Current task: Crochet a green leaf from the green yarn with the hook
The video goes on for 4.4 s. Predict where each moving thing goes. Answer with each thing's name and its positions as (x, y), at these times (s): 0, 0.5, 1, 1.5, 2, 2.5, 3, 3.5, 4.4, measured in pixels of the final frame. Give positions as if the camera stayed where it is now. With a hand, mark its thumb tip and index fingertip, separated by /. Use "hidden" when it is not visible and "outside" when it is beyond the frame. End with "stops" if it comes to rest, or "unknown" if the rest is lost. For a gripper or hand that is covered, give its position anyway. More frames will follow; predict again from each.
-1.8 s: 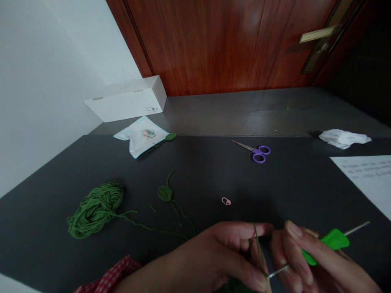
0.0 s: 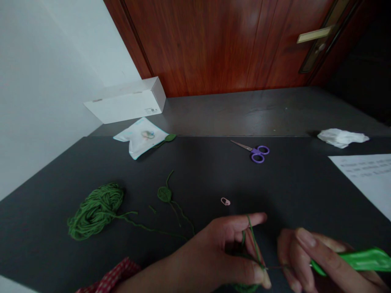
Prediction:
green-handled crochet hook: hidden hidden hidden (313, 242) (307, 243) (299, 234) (280, 218) (286, 223) (313, 252)
green crochet leaf in progress: (249, 283) (249, 283) (253, 288) (255, 264) (255, 257) (237, 225) (233, 234) (234, 240) (234, 242)
left hand: outside/(270, 219) (287, 291)/(268, 216) outside/(270, 216) (283, 278)/(252, 198) (280, 270)/(241, 189) (256, 235)/(223, 177) (244, 231)/(214, 176) (238, 234)/(215, 179) (241, 237)/(221, 179)

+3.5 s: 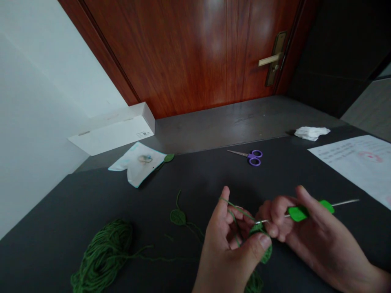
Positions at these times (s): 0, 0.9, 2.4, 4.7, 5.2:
green-handled crochet hook: (301, 212) (328, 229) (276, 252) (294, 261) (338, 258)
green crochet leaf in progress: (261, 243) (262, 244) (255, 252) (255, 271) (257, 279)
left hand: (265, 234)/(226, 189) (268, 237)/(232, 188) (266, 246)/(238, 197) (276, 266)/(253, 209) (276, 280)/(268, 223)
right hand: (292, 189)/(281, 230) (318, 210)/(306, 248) outside/(286, 285) outside (337, 243)/(325, 283)

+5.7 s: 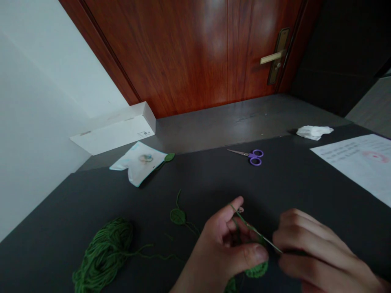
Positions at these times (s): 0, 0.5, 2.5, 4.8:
green-handled crochet hook: (272, 245) (316, 248) (294, 259) (375, 267)
green crochet leaf in progress: (257, 262) (255, 250) (258, 258) hidden
left hand: (278, 253)/(242, 198) (265, 244)/(227, 190) (270, 258)/(243, 199) unknown
right hand: (306, 292)/(279, 280) (324, 248)/(299, 269) outside (336, 265)/outside

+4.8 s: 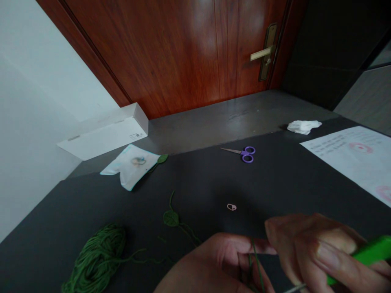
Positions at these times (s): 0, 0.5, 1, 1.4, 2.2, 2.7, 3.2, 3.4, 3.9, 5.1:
green-handled crochet hook: (354, 260) (311, 240) (294, 228) (286, 221) (328, 246) (294, 224) (278, 215) (278, 215) (280, 213) (290, 212)
green crochet leaf in progress: hidden (249, 288) (250, 280) (249, 271) (255, 283) (245, 278) (242, 246) (242, 248) (239, 245) (247, 254)
right hand: (316, 262)/outside (274, 212)/(322, 287) (265, 202)/(296, 270) (260, 198)/(284, 251) (289, 214)/outside (265, 198)/(292, 257) (259, 195)/(269, 234) (259, 193)/(268, 229) (261, 192)/(270, 227) (270, 194)/(266, 231)

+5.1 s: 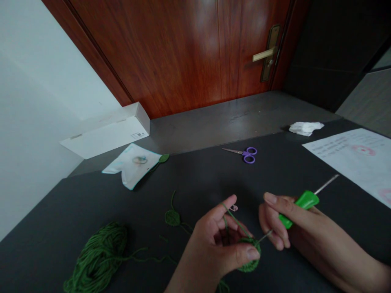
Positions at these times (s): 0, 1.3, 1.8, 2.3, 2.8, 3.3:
green-handled crochet hook: (293, 212) (262, 251) (276, 263) (299, 282) (290, 289) (323, 240)
green crochet leaf in progress: (249, 254) (247, 256) (251, 278) (262, 287) (261, 287) (257, 286)
left hand: (264, 255)/(236, 199) (261, 251)/(233, 198) outside/(250, 213) outside/(274, 243) outside/(271, 238) outside/(272, 246)
right hand: (272, 195)/(269, 231) (257, 284)/(260, 274) unknown

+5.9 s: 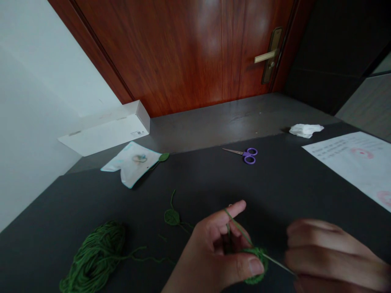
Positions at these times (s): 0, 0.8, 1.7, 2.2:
green-handled crochet hook: (278, 256) (313, 230) (302, 288) (375, 273)
green crochet leaf in progress: (254, 265) (257, 277) (263, 287) hidden
left hand: (271, 271)/(246, 204) (272, 283)/(262, 221) outside/(290, 269) unknown

